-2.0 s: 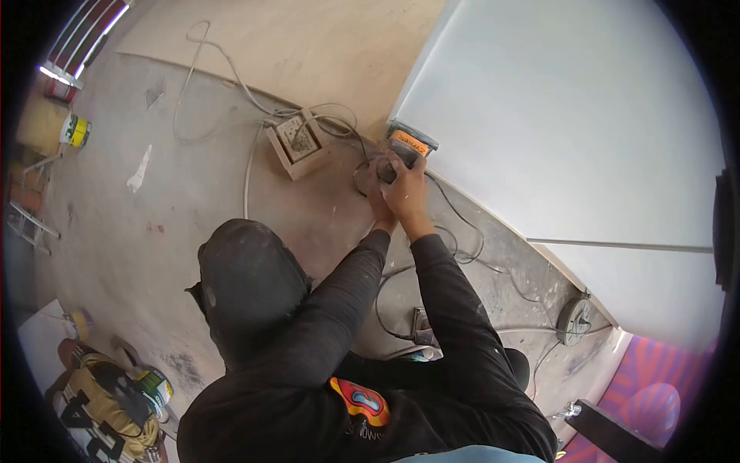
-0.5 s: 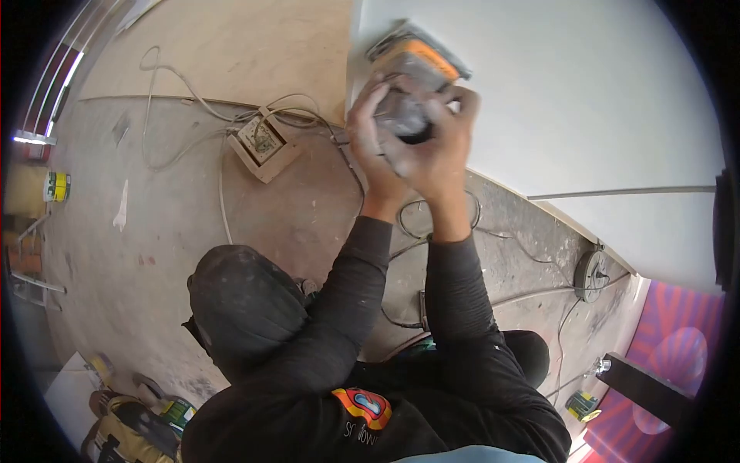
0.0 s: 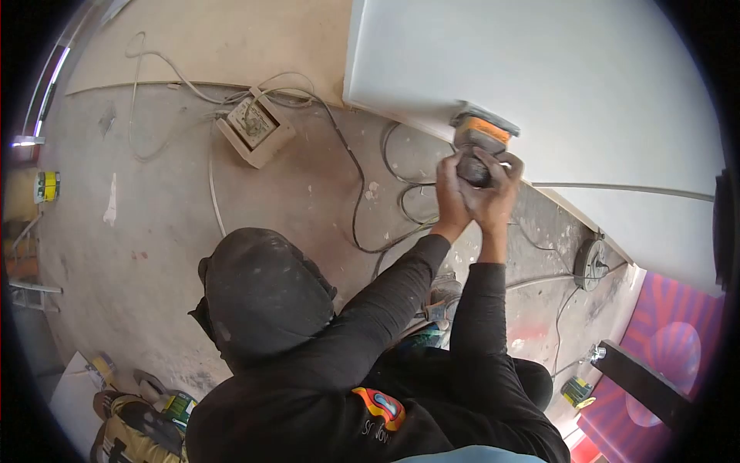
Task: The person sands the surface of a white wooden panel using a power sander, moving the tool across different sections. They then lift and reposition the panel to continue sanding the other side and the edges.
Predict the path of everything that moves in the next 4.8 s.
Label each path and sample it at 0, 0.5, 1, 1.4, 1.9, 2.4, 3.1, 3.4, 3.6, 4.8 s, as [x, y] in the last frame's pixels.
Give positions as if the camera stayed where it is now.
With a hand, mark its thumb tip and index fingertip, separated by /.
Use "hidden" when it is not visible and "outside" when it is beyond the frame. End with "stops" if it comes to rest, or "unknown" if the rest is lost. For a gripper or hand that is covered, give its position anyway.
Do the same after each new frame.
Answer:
orange and grey corded power sander: [481, 141] [413, 118] [469, 151] [447, 145] [374, 113] [450, 147] [418, 119] [418, 83] [484, 48] [566, 166]
left hand: [473, 170]/[461, 153] [429, 141]/[401, 127] [481, 172]/[464, 164] [456, 164]/[442, 157] [364, 126]/[366, 128] [456, 163]/[447, 158] [423, 140]/[411, 132] [428, 102]/[402, 92] [539, 112]/[456, 64] [600, 153]/[582, 107]
right hand: [459, 175]/[475, 154] [422, 161]/[436, 127] [472, 195]/[482, 179] [452, 188]/[463, 171] [382, 162]/[390, 141] [457, 189]/[465, 174] [421, 171]/[431, 148] [418, 149]/[436, 121] [459, 130]/[488, 108] [576, 196]/[574, 192]

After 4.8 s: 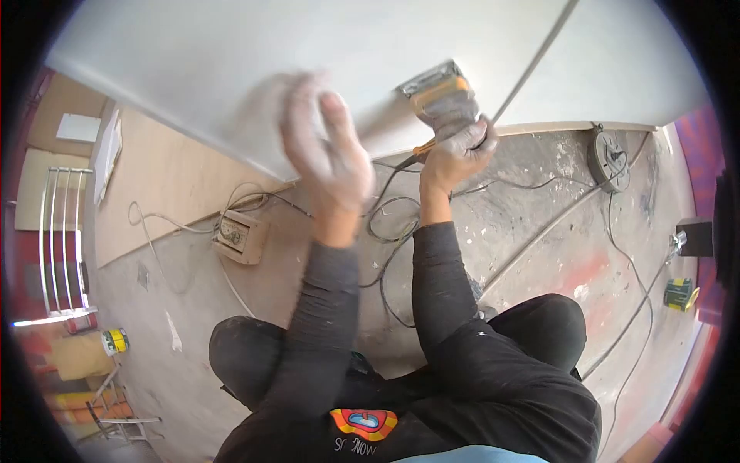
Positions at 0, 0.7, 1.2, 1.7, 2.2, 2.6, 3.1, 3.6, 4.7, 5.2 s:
orange and grey corded power sander: [444, 102] [496, 80] [490, 74] [406, 85] [484, 121] [489, 115] [567, 43] [538, 112] [552, 49] [541, 48]
left hand: [334, 95]/[323, 73] [344, 115]/[384, 89] [372, 103]/[407, 74] [213, 47]/[132, 56] [182, 86]/[166, 108] [176, 92]/[167, 112] [178, 92]/[177, 99] [178, 92]/[176, 101] [184, 90]/[172, 91] [154, 100]/[167, 97]
right hand: [474, 118]/[480, 115] [498, 85]/[530, 101] [502, 79]/[526, 97] [378, 106]/[416, 95] [495, 125]/[506, 137] [502, 123]/[510, 132] [549, 46]/[587, 52] [523, 119]/[549, 123] [542, 64]/[580, 62] [527, 75]/[556, 59]

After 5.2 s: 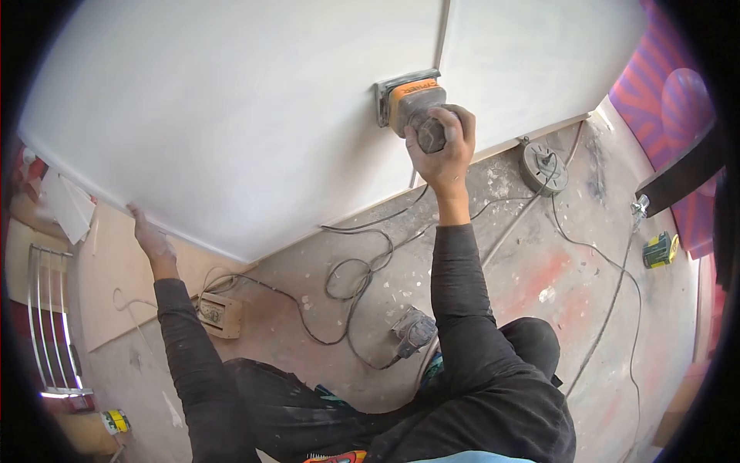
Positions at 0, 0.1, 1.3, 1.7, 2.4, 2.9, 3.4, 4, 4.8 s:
left hand: [133, 201]/[141, 196] [125, 208]/[135, 198] [146, 206]/[163, 197] [145, 201]/[163, 194] [149, 202]/[169, 186] [148, 200]/[171, 185] [131, 190]/[163, 176] unknown

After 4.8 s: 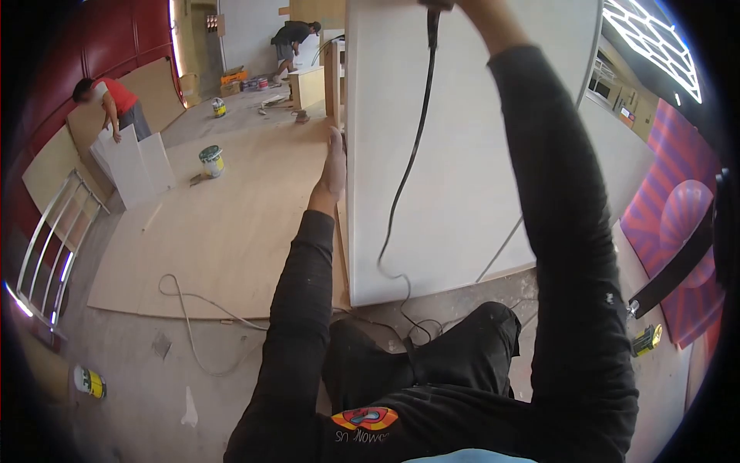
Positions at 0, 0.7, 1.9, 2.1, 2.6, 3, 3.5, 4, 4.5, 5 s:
orange and grey corded power sander: hidden [387, 178] [519, 61] [515, 63] [502, 67] [533, 75] [558, 68] [530, 153] [580, 81] [527, 201]

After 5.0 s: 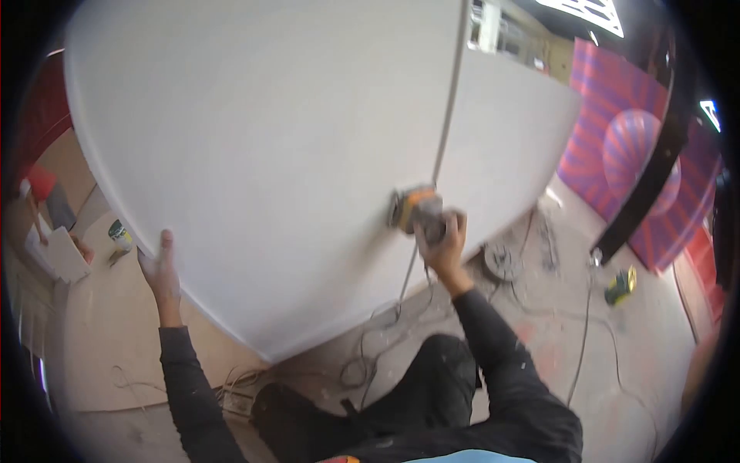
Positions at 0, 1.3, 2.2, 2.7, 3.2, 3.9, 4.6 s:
orange and grey corded power sander: [417, 212] hidden hidden outside outside outside outside

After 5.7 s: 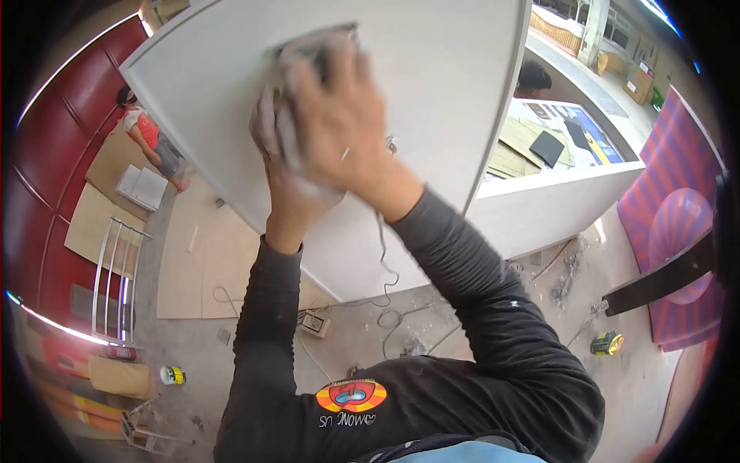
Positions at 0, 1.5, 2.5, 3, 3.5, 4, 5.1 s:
orange and grey corded power sander: [314, 64] [176, 72] [515, 15] [295, 33] [353, 82] [314, 156] [445, 128]
left hand: [350, 148]/[278, 89] [158, 108]/[180, 50] [486, 19]/outside [286, 62]/[282, 4] [356, 109]/[339, 70] [329, 167]/[285, 158] [443, 158]/[450, 124]
right hand: [295, 101]/[297, 65] outside [543, 15]/outside [529, 9]/outside [530, 7]/outside [521, 3]/outside [539, 6]/outside

